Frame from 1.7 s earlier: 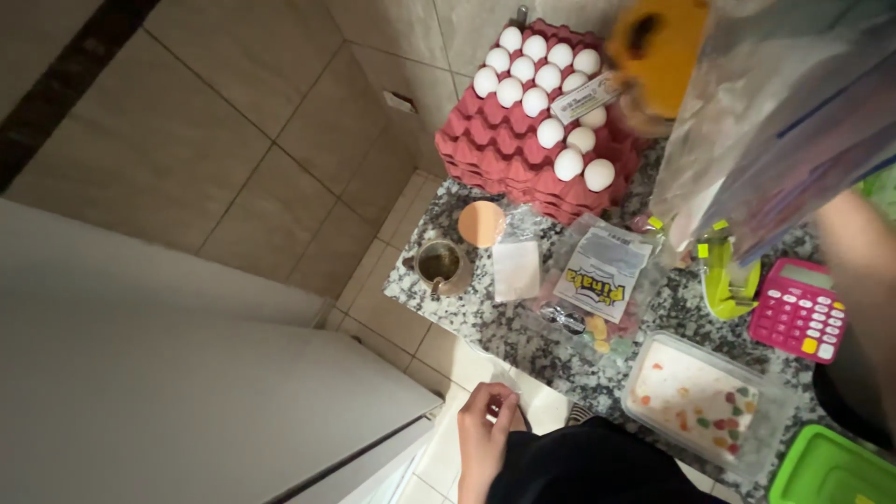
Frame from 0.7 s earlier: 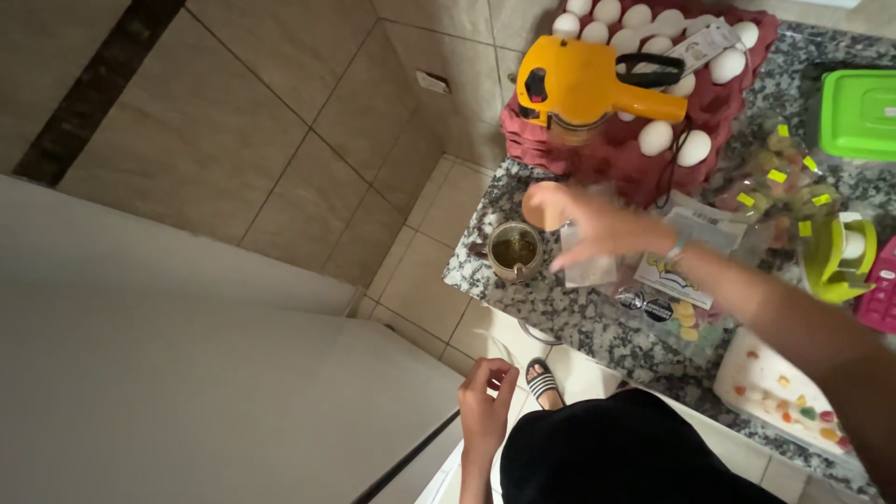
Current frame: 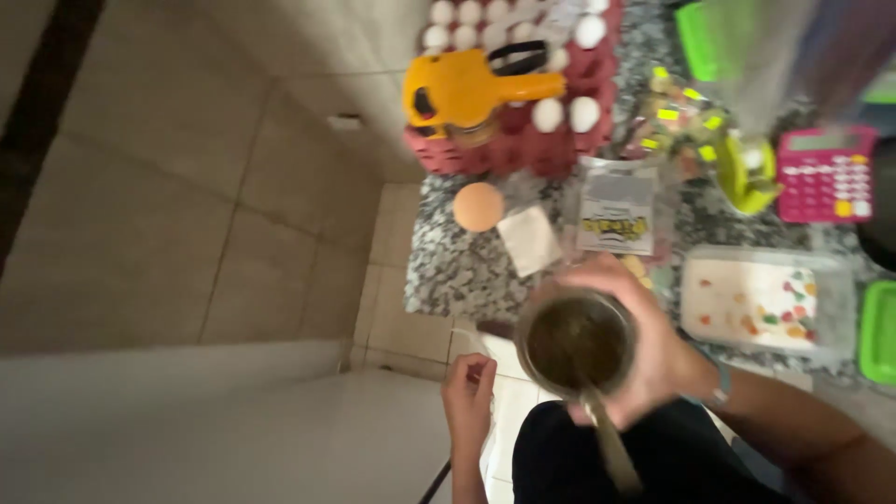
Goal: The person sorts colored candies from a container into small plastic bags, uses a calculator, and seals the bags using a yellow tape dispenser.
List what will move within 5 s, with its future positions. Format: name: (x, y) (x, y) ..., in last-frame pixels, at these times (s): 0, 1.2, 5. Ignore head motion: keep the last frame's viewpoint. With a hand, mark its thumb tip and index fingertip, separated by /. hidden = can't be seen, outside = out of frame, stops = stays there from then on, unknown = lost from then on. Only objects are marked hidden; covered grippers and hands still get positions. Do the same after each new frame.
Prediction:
mate cup with metal straw: (575, 343) outside hidden
small clear plastic bag: (470, 343) (659, 336) (556, 281)
left hand: (491, 364)/(491, 365) (685, 371)/(680, 378) (558, 306)/(561, 303)
right hand: (579, 415)/(561, 280) outside outside

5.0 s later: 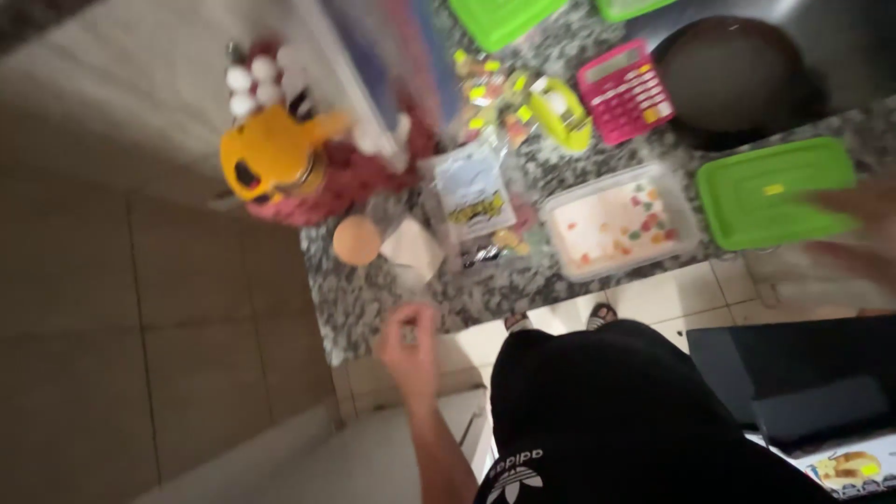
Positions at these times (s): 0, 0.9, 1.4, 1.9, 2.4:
small clear plastic bag: (410, 291) (396, 279) (403, 262) (414, 256) (498, 233)
left hand: (421, 313)/(424, 309) (415, 301)/(415, 302) (419, 286)/(419, 286) (427, 283)/(429, 283) (514, 246)/(515, 247)
right hand: (801, 240)/(795, 189) (527, 299)/(510, 248) (523, 299)/(509, 250) (539, 351)/(499, 301) outside

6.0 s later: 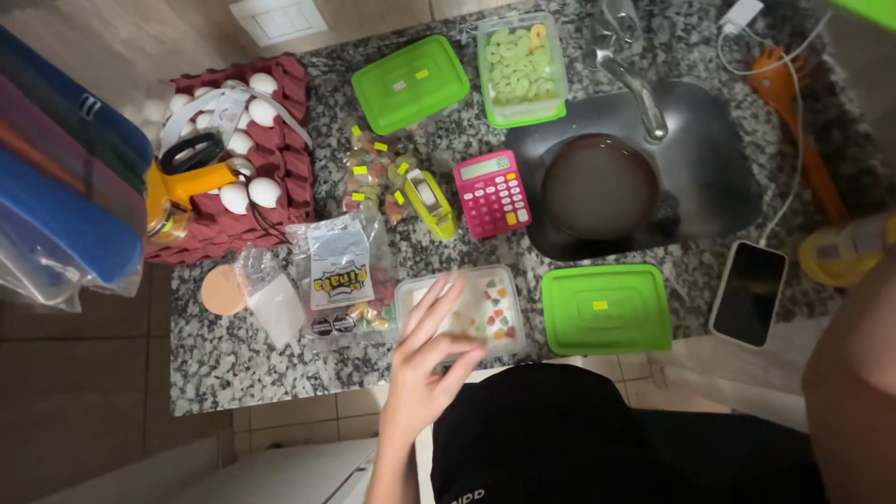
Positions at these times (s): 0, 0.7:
plastic container with green lid: (871, 8) (706, 46)
left hand: (488, 352)/(481, 353) (410, 341)/(412, 344)
right hand: outside/(882, 102) (761, 45)/(761, 67)

